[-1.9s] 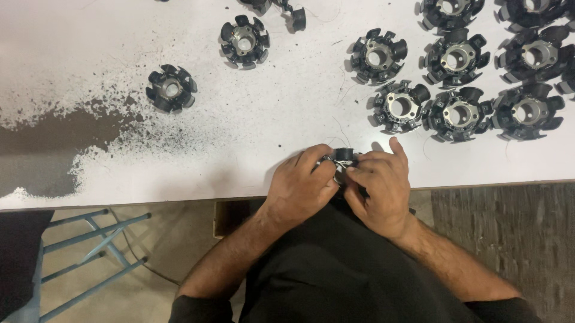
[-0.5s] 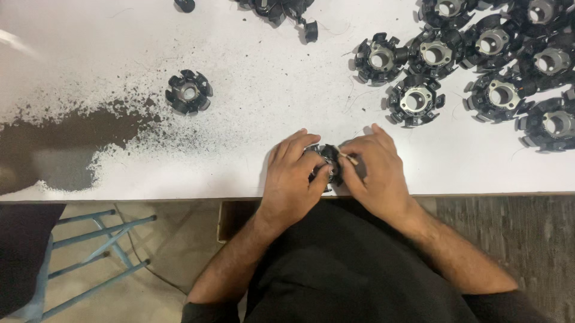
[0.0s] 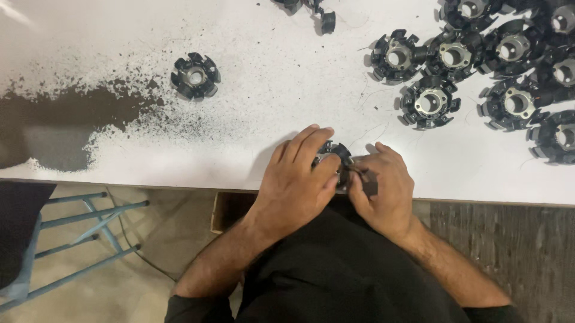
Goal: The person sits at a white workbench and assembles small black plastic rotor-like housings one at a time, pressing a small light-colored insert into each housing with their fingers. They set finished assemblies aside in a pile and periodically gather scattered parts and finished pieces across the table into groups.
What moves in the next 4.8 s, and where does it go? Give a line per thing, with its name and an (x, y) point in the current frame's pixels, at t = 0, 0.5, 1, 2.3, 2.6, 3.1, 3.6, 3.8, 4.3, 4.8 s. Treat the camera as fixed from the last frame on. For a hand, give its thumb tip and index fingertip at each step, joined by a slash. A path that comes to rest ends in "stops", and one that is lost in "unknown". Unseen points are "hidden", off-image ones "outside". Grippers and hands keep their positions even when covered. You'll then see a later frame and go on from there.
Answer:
small blade with pale handle: (356, 168) (350, 175) (351, 171) (352, 168) (352, 168) (350, 166) (337, 166) (336, 164) (337, 166) (342, 166)
left hand: (331, 183)/(332, 164) (329, 172)/(328, 163) (330, 164)/(327, 158) (318, 153)/(316, 145) (321, 157)/(320, 149) (311, 161)/(310, 158) (316, 165)/(314, 155) (316, 167)/(314, 155) (314, 171)/(313, 163) (328, 173)/(327, 162)
right hand: (350, 172)/(358, 163) (345, 176)/(348, 167) (346, 174)/(350, 163) (343, 169)/(348, 161) (343, 168)/(348, 161) (342, 168)/(347, 159) (337, 178)/(341, 170) (338, 176)/(341, 168) (340, 178)/(343, 171) (345, 175)/(348, 169)

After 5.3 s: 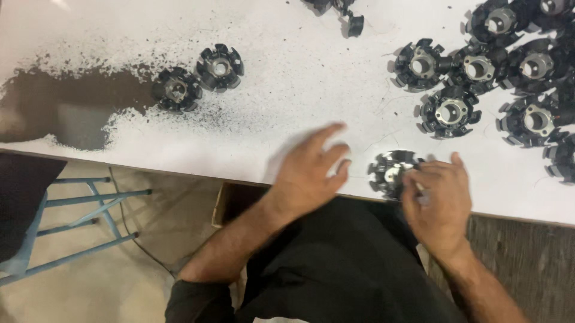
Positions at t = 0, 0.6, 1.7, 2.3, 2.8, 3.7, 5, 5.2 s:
small blade with pale handle: (417, 179) (488, 157) (377, 177) (373, 176) (373, 178) (379, 173) (369, 166) (367, 175)
black rotor housing with metal hub: (395, 175) (472, 156) (479, 156) stops
black rotor housing with metal hub: (219, 67) (329, 150) (356, 163) (356, 164) (356, 165) (357, 162) (355, 167) (357, 170)
left hand: (348, 162)/(345, 148) (330, 175)/(338, 107) (356, 169)/(357, 153) (355, 172)/(355, 162) (350, 167)/(349, 162) (346, 159)/(344, 142) (349, 161)/(352, 151) (345, 160)/(346, 152)
right hand: (410, 180)/(415, 175) (483, 162)/(492, 162) (371, 178)/(379, 169) (367, 177)/(374, 170) (369, 180)/(372, 172) (372, 172)/(379, 166) (370, 171)/(377, 165) (365, 181)/(372, 175)

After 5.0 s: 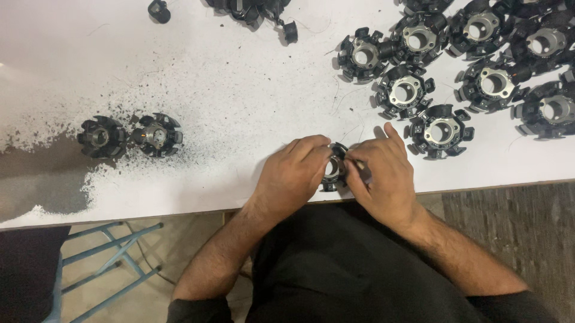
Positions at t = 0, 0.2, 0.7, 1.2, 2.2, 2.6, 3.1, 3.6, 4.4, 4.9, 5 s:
small blade with pale handle: (347, 160) (347, 169) (346, 170) (380, 119) (355, 165) (377, 127) (369, 158) (360, 172) (354, 187) stops
black rotor housing with metal hub: (329, 167) (332, 169) (333, 169) (362, 127) (368, 56) stops
black rotor housing with metal hub: (156, 135) (156, 135) (156, 135) (156, 135) (340, 198) (302, 154) (331, 180) (329, 178) (329, 176) stops
left hand: (325, 159)/(325, 150) (323, 159)/(321, 151) (322, 169)/(321, 157) (284, 157)/(283, 151) (356, 243)/(348, 165) (336, 181)/(299, 134) (331, 210)/(336, 148) (310, 191)/(304, 186) (329, 181)/(329, 170) (334, 179)/(331, 172) (333, 176)/(329, 170)
right hand: (349, 164)/(353, 157) (346, 174)/(351, 168) (346, 177)/(348, 168) (377, 122)/(375, 114) (364, 176)/(366, 168) (387, 137)/(391, 130) (371, 166)/(381, 154) (351, 171)/(358, 165) (347, 187)/(353, 180) stops

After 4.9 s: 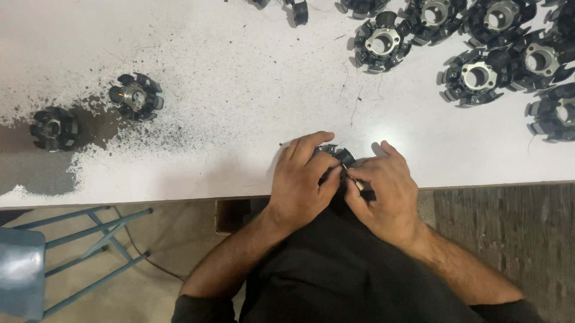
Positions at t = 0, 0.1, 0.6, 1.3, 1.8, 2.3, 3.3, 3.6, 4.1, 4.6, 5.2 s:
small blade with pale handle: (355, 180) (356, 180) (353, 175) (357, 159) (355, 168) (345, 175) (430, 118) (399, 143) (370, 159) (350, 172) (349, 173)
black rotor housing with metal hub: (333, 168) (334, 167) (334, 166) (334, 171) (331, 173) (336, 174) (415, 94) stops
black rotor housing with metal hub: (136, 96) (136, 96) (136, 96) (136, 96) (136, 96) (136, 96) (132, 100) (222, 137) (320, 167) (324, 165) (326, 165)
left hand: (335, 172)/(332, 164) (334, 169)/(331, 162) (334, 168)/(330, 162) (326, 166)/(322, 150) (320, 168)/(320, 162) (321, 166)/(321, 157) (179, 90)/(108, 60) (239, 151)/(217, 92) (324, 180)/(339, 162) (323, 167)/(322, 157) (323, 164)/(320, 160)
right hand: (349, 179)/(352, 172) (350, 180)/(352, 172) (350, 180)/(352, 172) (353, 168)/(360, 161) (348, 173)/(352, 163) (343, 180)/(347, 174) (420, 119)/(429, 117) (394, 143)/(405, 139) (367, 163)/(375, 155) (344, 173)/(346, 164) (342, 174)/(346, 165)

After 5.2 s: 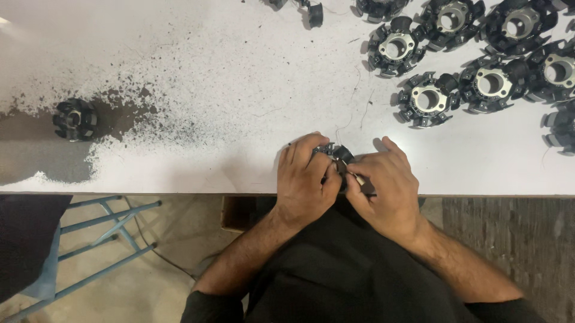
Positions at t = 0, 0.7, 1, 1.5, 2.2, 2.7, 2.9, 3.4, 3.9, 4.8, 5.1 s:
small blade with pale handle: (356, 176) (361, 179) (363, 169) (351, 162) (344, 171) (344, 168) (363, 160) (381, 148) (379, 161) (371, 170) (366, 170)
black rotor housing with metal hub: (332, 167) (328, 168) (329, 167) (329, 169) (333, 171) (335, 169) (345, 163) (371, 110) stops
black rotor housing with metal hub: (75, 119) (75, 119) (75, 119) (75, 119) (75, 119) (75, 119) (75, 119) (115, 117) (333, 167) stops
left hand: (330, 166)/(327, 162) (325, 162)/(316, 150) (327, 160)/(327, 151) (321, 170)/(321, 158) (322, 167)/(319, 157) (330, 173)/(328, 163) (331, 179)/(334, 166) (147, 112)/(82, 90) (342, 196)/(350, 123) (343, 199)/(330, 129) (343, 176)/(334, 155)
right hand: (348, 177)/(353, 168) (354, 177)/(358, 169) (357, 168)/(362, 161) (348, 165)/(352, 158) (342, 180)/(347, 174) (347, 180)/(349, 176) (359, 162)/(361, 157) (375, 149)/(384, 142) (376, 164)/(386, 159) (369, 173)/(376, 166) (363, 173)/(370, 163)

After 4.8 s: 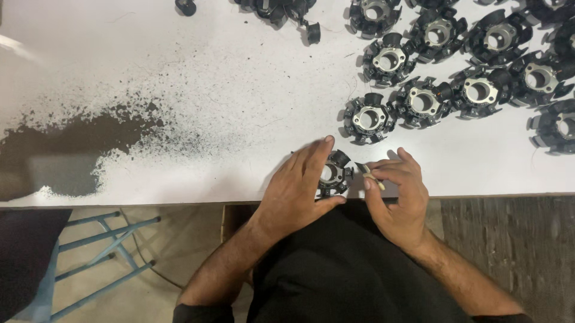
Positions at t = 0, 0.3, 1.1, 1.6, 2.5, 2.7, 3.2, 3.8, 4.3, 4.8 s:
small blade with pale handle: (371, 176) (366, 176) (353, 179) (356, 179) (358, 181) (354, 180) (367, 173) (357, 171) (346, 181) (347, 175)
left hand: (345, 206)/(330, 138) (344, 183)/(334, 163) (335, 171)/(329, 165) (332, 173)/(329, 168) (332, 171)/(327, 167) (331, 172)/(328, 166) (328, 175)/(316, 161) (318, 167)/(317, 158) (323, 172)/(321, 159) (325, 184)/(325, 174)
right hand: (369, 180)/(376, 173) (363, 179)/(370, 169) (347, 180)/(350, 171) (350, 181)/(353, 173) (350, 183)/(355, 174) (349, 180)/(351, 173) (359, 171)/(365, 164) (352, 172)/(354, 166) (344, 185)/(349, 179) (347, 181)/(349, 171)

